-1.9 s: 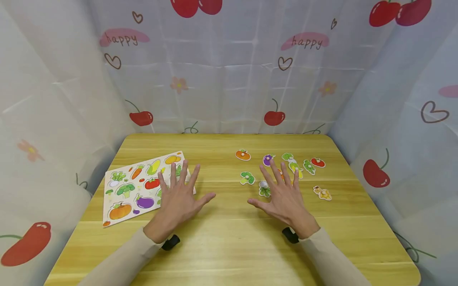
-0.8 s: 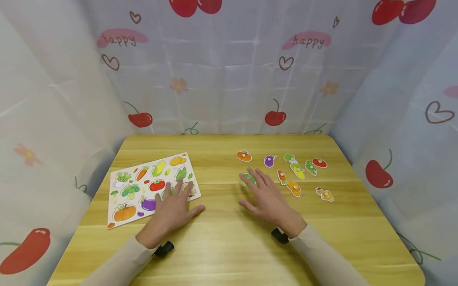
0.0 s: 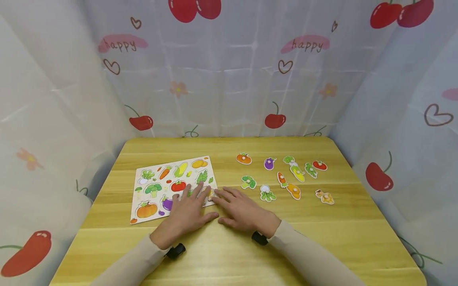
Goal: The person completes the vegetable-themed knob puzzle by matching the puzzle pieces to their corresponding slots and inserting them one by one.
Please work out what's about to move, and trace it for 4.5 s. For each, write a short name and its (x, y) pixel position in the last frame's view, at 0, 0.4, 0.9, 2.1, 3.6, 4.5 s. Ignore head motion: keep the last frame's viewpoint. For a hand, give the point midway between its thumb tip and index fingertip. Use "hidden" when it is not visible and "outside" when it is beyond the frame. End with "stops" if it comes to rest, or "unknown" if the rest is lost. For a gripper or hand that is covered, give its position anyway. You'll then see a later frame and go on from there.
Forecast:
wooden vegetable puzzle board: (175, 188) (185, 187) (202, 189) (226, 183) stops
white radish puzzle piece: (267, 193) (267, 193) (267, 193) hidden (277, 195) (277, 192)
green broccoli puzzle piece: (248, 183) (248, 183) (250, 182) (271, 179) stops
left hand: (216, 201) (223, 202) (221, 204) (198, 195) stops
right hand: (217, 209) (223, 210) (241, 211) (263, 208) (279, 195) (281, 191)

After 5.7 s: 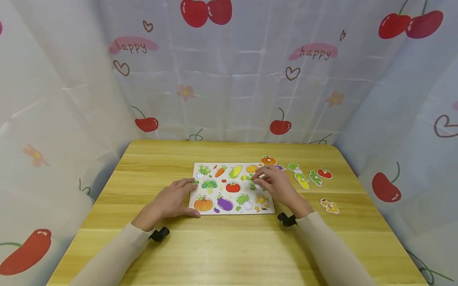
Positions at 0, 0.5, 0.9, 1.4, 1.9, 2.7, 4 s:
white radish puzzle piece: (253, 180) (232, 174) (215, 173) (203, 173) stops
right hand: (256, 182) (235, 177) (217, 173) (203, 172) (201, 172) (202, 172) (232, 172)

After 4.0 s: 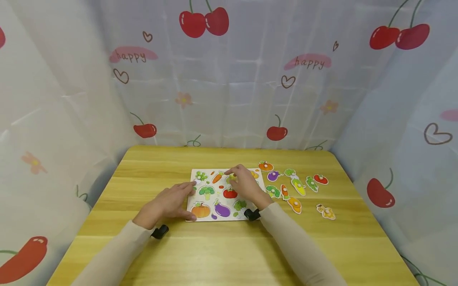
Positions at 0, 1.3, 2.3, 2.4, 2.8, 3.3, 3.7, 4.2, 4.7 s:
carrot puzzle piece: (284, 191) (285, 192) (285, 188) (283, 185) (276, 178) (263, 176) (252, 175) (238, 175) (227, 174)
right hand: (229, 178) (283, 190) (288, 188) (287, 186) (278, 180) (267, 177) (255, 176) (239, 176) (229, 174)

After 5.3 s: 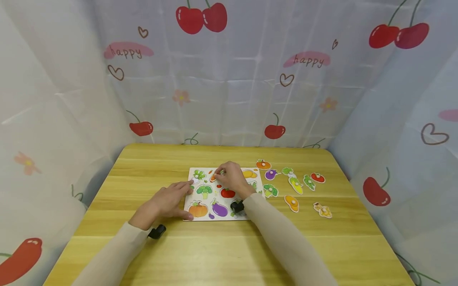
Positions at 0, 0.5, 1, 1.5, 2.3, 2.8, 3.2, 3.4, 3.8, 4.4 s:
right hand: (216, 176) (215, 178) (216, 178) (216, 178) (222, 177) (238, 180) (259, 183) (274, 181) (288, 181) (296, 183)

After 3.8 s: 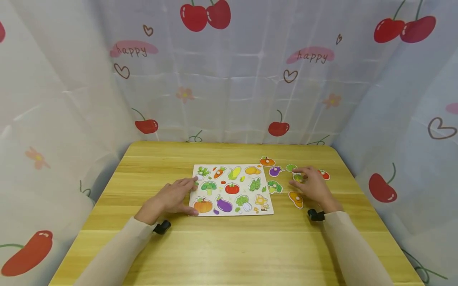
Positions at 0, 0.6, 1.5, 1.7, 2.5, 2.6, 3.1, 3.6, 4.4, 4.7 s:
yellow corn puzzle piece: (299, 179) (298, 179) (297, 180) (298, 179) (292, 174) (289, 173) (279, 172) (265, 170) (244, 172) (238, 173)
right hand: (293, 177) (300, 180) (300, 180) (300, 179) (294, 175) (293, 174) (283, 172) (268, 170) (246, 170) (241, 171)

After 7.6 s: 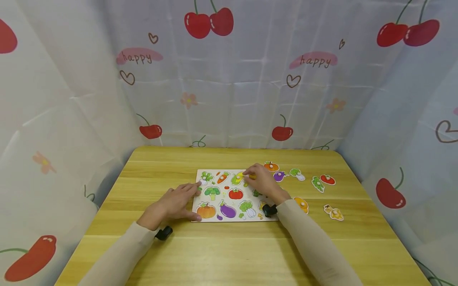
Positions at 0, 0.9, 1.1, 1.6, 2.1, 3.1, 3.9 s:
right hand: (246, 178) (263, 179) (270, 180) (284, 187) (297, 197) (303, 204) (300, 202)

